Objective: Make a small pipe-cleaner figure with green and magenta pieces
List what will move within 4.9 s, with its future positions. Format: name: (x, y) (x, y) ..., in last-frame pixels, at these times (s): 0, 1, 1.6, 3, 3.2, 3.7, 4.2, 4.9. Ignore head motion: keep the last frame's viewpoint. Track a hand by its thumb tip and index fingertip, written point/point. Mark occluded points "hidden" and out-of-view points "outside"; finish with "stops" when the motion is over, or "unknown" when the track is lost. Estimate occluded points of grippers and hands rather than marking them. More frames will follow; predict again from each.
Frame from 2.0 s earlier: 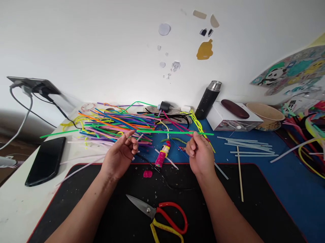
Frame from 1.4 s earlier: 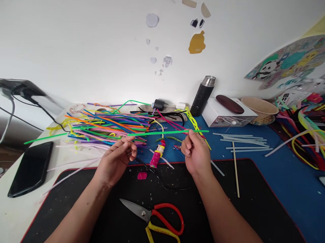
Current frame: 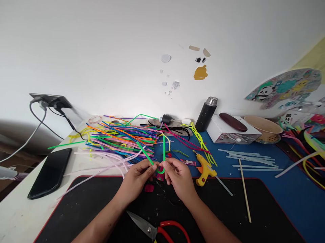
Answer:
green pipe cleaner: (160, 172) (152, 172) (153, 161) (150, 160) (149, 160) (147, 162) (155, 180) (158, 173)
left hand: (160, 165)/(160, 173) (155, 166)/(155, 166) (152, 159)/(153, 159) (145, 155)/(143, 158) (144, 154)/(142, 155) (141, 153)/(136, 155) (158, 170)/(152, 168) (155, 163)/(152, 164)
right hand: (163, 160)/(161, 168) (151, 173)/(152, 181) (162, 160)/(163, 172) (167, 157)/(165, 168) (163, 159)/(162, 170) (160, 164)/(158, 172) (153, 173)/(153, 179) (157, 165)/(156, 174)

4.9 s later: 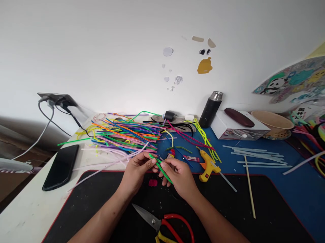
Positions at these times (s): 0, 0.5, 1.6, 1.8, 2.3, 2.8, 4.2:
green pipe cleaner: (161, 169) (160, 164) (155, 161) (154, 161) (153, 161) (153, 160) (152, 158)
left hand: (158, 159)/(155, 160) (158, 158)/(154, 158) (150, 153)/(148, 155) (148, 151)/(146, 153) (145, 149)/(143, 151) stops
right hand: (160, 161)/(159, 169) (158, 165)/(156, 170) (156, 171)/(156, 160) (154, 174)/(156, 159) (153, 176)/(156, 158) (154, 173)/(157, 158) (160, 167)/(157, 164)

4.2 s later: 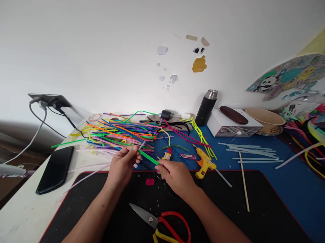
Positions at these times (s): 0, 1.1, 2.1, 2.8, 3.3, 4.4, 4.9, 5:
left hand: (139, 148)/(138, 150) (133, 144)/(132, 146) stops
right hand: (157, 166)/(154, 163) (159, 163)/(162, 174) (157, 164)/(156, 161) (158, 164)/(157, 169) (158, 163)/(158, 170) (157, 165)/(161, 175) stops

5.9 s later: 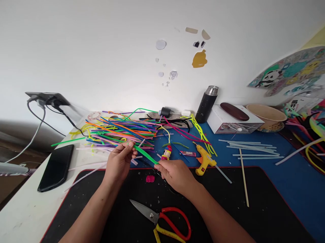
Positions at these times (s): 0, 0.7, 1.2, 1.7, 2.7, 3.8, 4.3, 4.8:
green pipe cleaner: (146, 155) (145, 155) (145, 154) (144, 154) (145, 154) (148, 153) (148, 153) (153, 157)
left hand: (135, 144)/(134, 145) (134, 145)/(132, 146) (148, 155)/(149, 154) (149, 153)/(148, 154) (151, 153)/(151, 155) (149, 150)/(149, 154) (147, 149)/(148, 152) (152, 153)/(155, 156)
right hand: (156, 165)/(163, 175) (157, 165)/(166, 176) (158, 163)/(164, 176) (159, 161)/(156, 157) (161, 159)/(160, 165) (159, 158)/(158, 161) (160, 158)/(160, 168) (160, 157)/(159, 165)

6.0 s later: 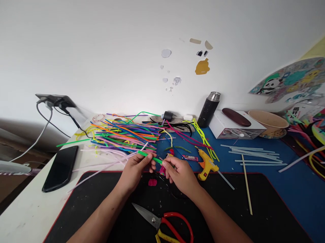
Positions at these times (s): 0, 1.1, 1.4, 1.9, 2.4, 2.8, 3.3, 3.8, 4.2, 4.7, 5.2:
green pipe cleaner: (156, 160) (158, 159) (160, 162) (161, 168) (159, 164) (158, 164) (155, 162) stops
left hand: (154, 155)/(156, 158) (154, 156)/(155, 159) (158, 159)/(158, 163) (164, 165)/(164, 169) (164, 168)/(168, 168) (163, 167)/(168, 164) (160, 164)/(160, 171) (161, 161)/(163, 163) (158, 159)/(158, 161) stops
right hand: (163, 161)/(162, 169) (163, 159)/(163, 160) (166, 157)/(164, 163) (161, 162)/(164, 168) (160, 164)/(161, 171) (159, 164)/(163, 171) (162, 161)/(162, 172) (161, 160)/(162, 172) (160, 162)/(164, 173) (161, 162)/(163, 172) (159, 166)/(163, 175)

